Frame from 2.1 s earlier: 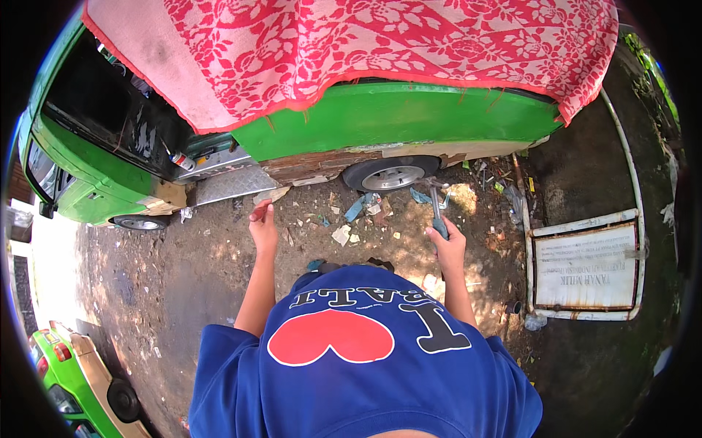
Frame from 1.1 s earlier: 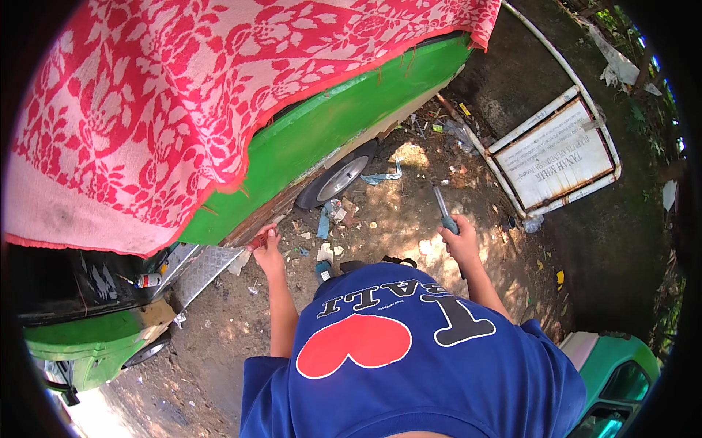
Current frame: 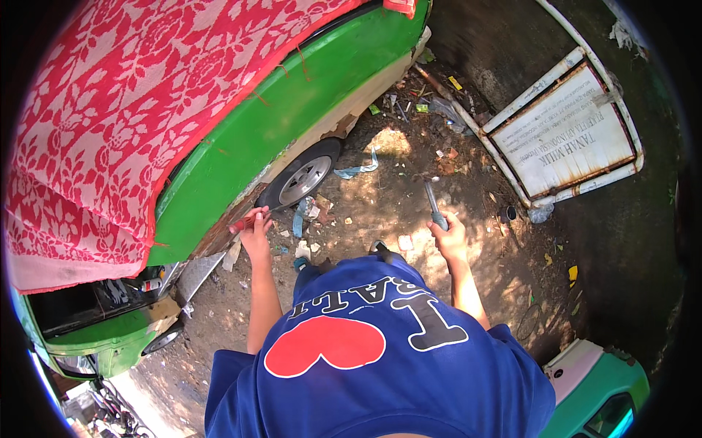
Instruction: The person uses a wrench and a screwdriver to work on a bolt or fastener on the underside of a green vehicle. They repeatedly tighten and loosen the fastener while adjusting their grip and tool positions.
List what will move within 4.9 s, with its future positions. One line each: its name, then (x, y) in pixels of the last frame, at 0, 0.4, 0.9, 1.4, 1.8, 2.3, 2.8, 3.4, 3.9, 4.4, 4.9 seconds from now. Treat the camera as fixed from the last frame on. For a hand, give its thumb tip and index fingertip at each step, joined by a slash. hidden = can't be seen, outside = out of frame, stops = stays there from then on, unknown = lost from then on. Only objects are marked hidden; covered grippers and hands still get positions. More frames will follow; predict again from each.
red-handled screwdriver: (248, 221) (257, 220) (278, 209) (285, 221) (288, 196) (289, 178) (292, 176) (288, 165) (292, 167) (288, 156) (295, 171)
claw hammer with blue-gray grip: (433, 205) (441, 202) (452, 207) (433, 197) (406, 166) (380, 156) (365, 148) (342, 150) (317, 160) (298, 160) (323, 150)
left hand: (259, 213)/(260, 208) (269, 211)/(270, 206) (289, 201)/(289, 196) (295, 210)/(291, 208) (297, 187)/(290, 185) (295, 172)/(293, 168) (294, 169)/(292, 164) (293, 160)/(290, 153) (293, 173)/(296, 160) (291, 161)/(290, 154) (297, 175)/(295, 165)
right hand: (428, 223)/(433, 216) (438, 219)/(441, 213) (449, 224)/(452, 219) (433, 216)/(435, 209) (408, 185)/(413, 179) (384, 173)/(390, 165) (373, 162)/(378, 154) (352, 163)/(356, 153) (326, 169)/(320, 154) (310, 171)/(299, 157) (331, 162)/(326, 147)

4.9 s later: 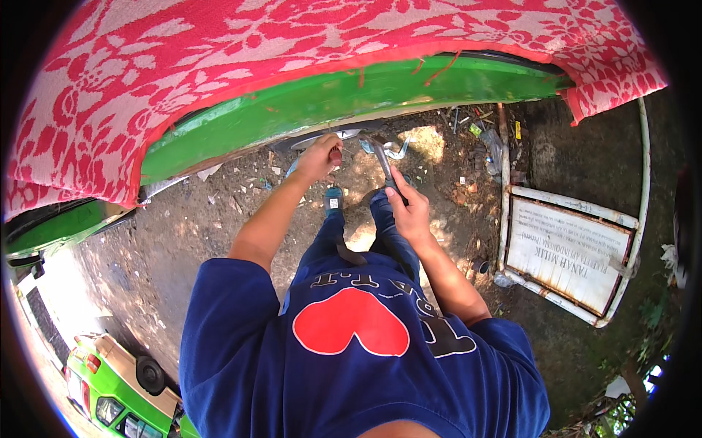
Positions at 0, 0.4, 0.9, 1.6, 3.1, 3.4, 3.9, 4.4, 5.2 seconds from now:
red-handled screwdriver: (335, 151) (340, 144) (338, 142) (336, 137) (337, 150) (337, 143) (337, 141) (338, 135) (316, 153)
claw hammer with blue-gray grip: (387, 171) (400, 178) (399, 179) (364, 175) (394, 184) (393, 178) (374, 167) (368, 167) (377, 180)
left hand: (335, 157)/(339, 146) (342, 152)/(345, 141) (338, 147)/(343, 137) (337, 149)/(344, 133) (337, 155)/(341, 143) (338, 148)/(342, 137) (338, 146)/(341, 136) (332, 139)/(335, 134) (315, 157)/(319, 145)
right hand: (388, 191)/(392, 169) (400, 198)/(405, 177) (399, 199)/(404, 177) (374, 197)/(373, 175) (396, 205)/(400, 183) (395, 200)/(399, 177) (375, 188)/(376, 165) (374, 189)/(376, 167) (381, 202)/(384, 180)

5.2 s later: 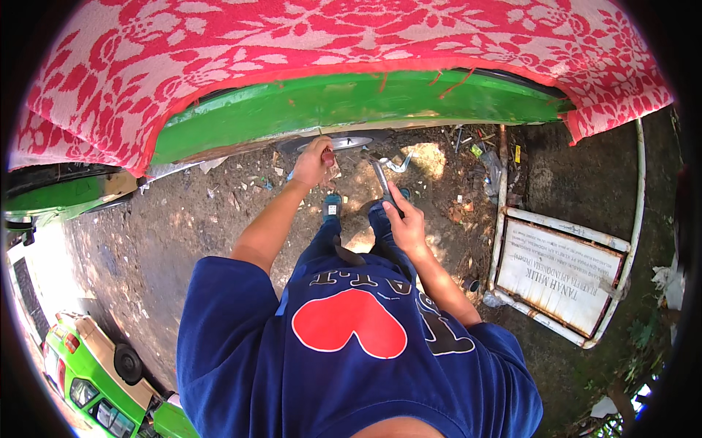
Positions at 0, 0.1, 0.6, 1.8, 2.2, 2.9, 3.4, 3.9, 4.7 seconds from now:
red-handled screwdriver: (326, 153) (323, 153) (318, 152) (314, 133) (308, 140) (315, 149) (316, 149) (318, 139) (322, 150)
claw hammer with blue-gray grip: (384, 183) (381, 184) (378, 182) (336, 157) (342, 149) (375, 168) (377, 172) (329, 168) (378, 181)
left hand: (324, 158)/(330, 146) (321, 157)/(327, 145) (318, 155)/(322, 144) (318, 133)/(320, 127) (311, 141)/(310, 139) (319, 150)/(321, 143) (315, 152)/(321, 141) (316, 148)/(321, 140) (322, 152)/(328, 142)
right hand: (386, 205)/(390, 184) (384, 205)/(388, 184) (382, 204)/(385, 183) (348, 180)/(347, 157) (349, 172)/(349, 148) (375, 187)/(379, 164) (379, 191)/(382, 168) (345, 191)/(341, 169) (380, 200)/(383, 181)

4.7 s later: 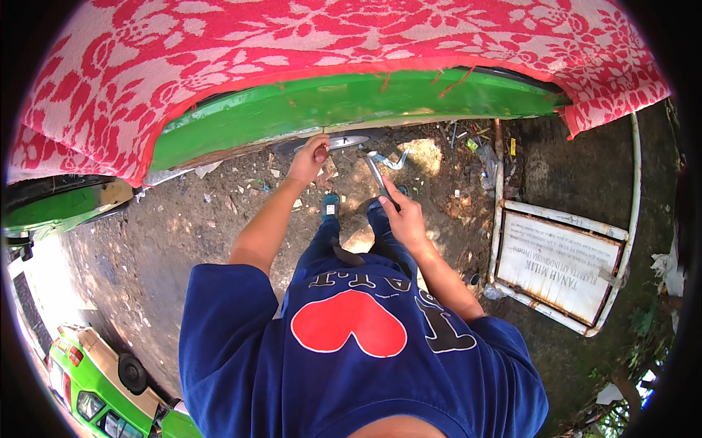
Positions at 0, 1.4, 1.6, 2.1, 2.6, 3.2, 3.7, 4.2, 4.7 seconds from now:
red-handled screwdriver: (321, 151) (318, 151) (318, 149) (318, 141) (310, 148) (310, 146) (310, 138) (319, 141) (313, 138)
claw hammer with blue-gray grip: (380, 181) (381, 179) (379, 176) (363, 166) (401, 169) (407, 137) (413, 171) (395, 171) (384, 171)
left hand: (321, 153)/(327, 143) (319, 154)/(325, 142) (320, 150)/(325, 140) (319, 140)/(323, 134) (318, 146)/(317, 141) (320, 144)/(324, 140) (320, 140)/(323, 138) (325, 139)/(328, 136) (330, 140)/(327, 139)
right hand: (382, 200)/(385, 180) (382, 196)/(385, 176) (380, 196)/(383, 176) (368, 185)/(368, 165) (404, 191)/(405, 167) (414, 162)/(413, 138) (410, 193)/(417, 170) (395, 194)/(399, 171) (385, 196)/(388, 173)

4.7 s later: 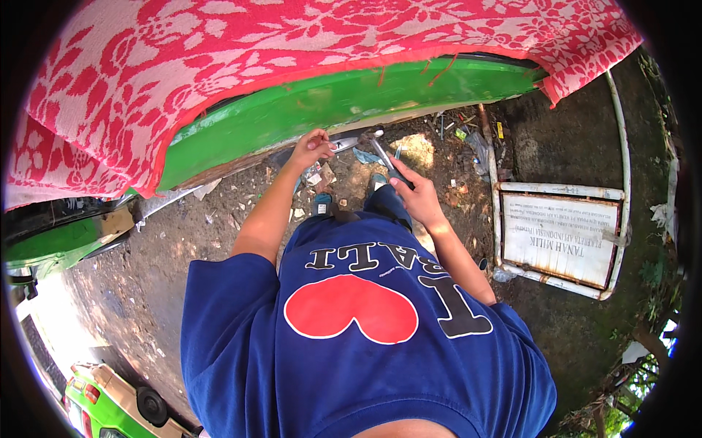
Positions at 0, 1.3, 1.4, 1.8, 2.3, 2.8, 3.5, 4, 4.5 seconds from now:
red-handled screwdriver: (315, 141) (313, 138) (313, 136) (317, 133) (325, 153) (330, 151) (336, 146) (335, 136) (335, 150)
claw hammer with blue-gray grip: (388, 162) (382, 159) (382, 155) (341, 154) (388, 173) (392, 175) (355, 167) (368, 167) (385, 174)
left hand: (331, 141)/(328, 141) (331, 130)/(326, 140) (331, 128)/(326, 139) (335, 130)/(328, 139) (341, 148)/(332, 156) (344, 147)/(335, 154) (349, 141)/(340, 147) (348, 134)/(341, 141) (349, 149)/(341, 154)
right hand: (393, 185)/(392, 164) (377, 181)/(381, 167) (378, 178)/(383, 163) (353, 177)/(349, 152) (387, 195)/(393, 180) (394, 197)/(399, 182) (370, 190)/(367, 168) (373, 191)/(374, 167) (387, 192)/(390, 171)

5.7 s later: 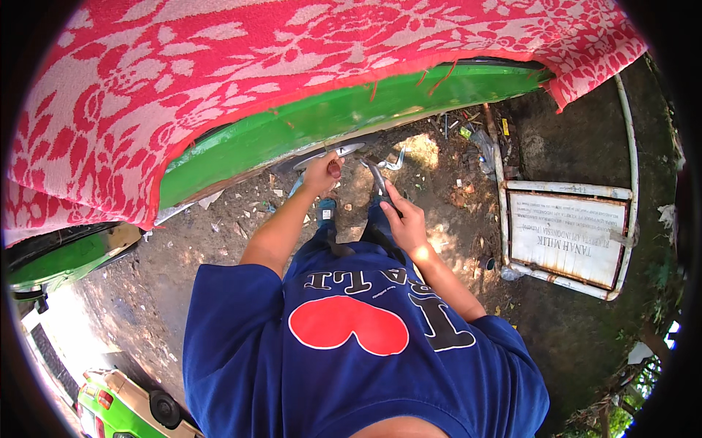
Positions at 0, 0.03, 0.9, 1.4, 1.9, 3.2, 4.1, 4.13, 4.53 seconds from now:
red-handled screwdriver: (332, 165) (333, 167) (332, 148) (335, 165) (330, 160) (330, 159) (331, 165) (331, 165) (333, 150)
claw hammer with blue-gray grip: (381, 185) (381, 185) (353, 175) (387, 176) (384, 178) (382, 188) (381, 189) (381, 189) (359, 177)
right hand: (384, 206)/(387, 184) (384, 206)/(388, 184) (368, 200)/(365, 178) (388, 196)/(391, 173) (387, 197)/(391, 175) (385, 206)/(387, 185) (384, 205)/(386, 183) (384, 206)/(386, 184) (370, 199)/(367, 177)

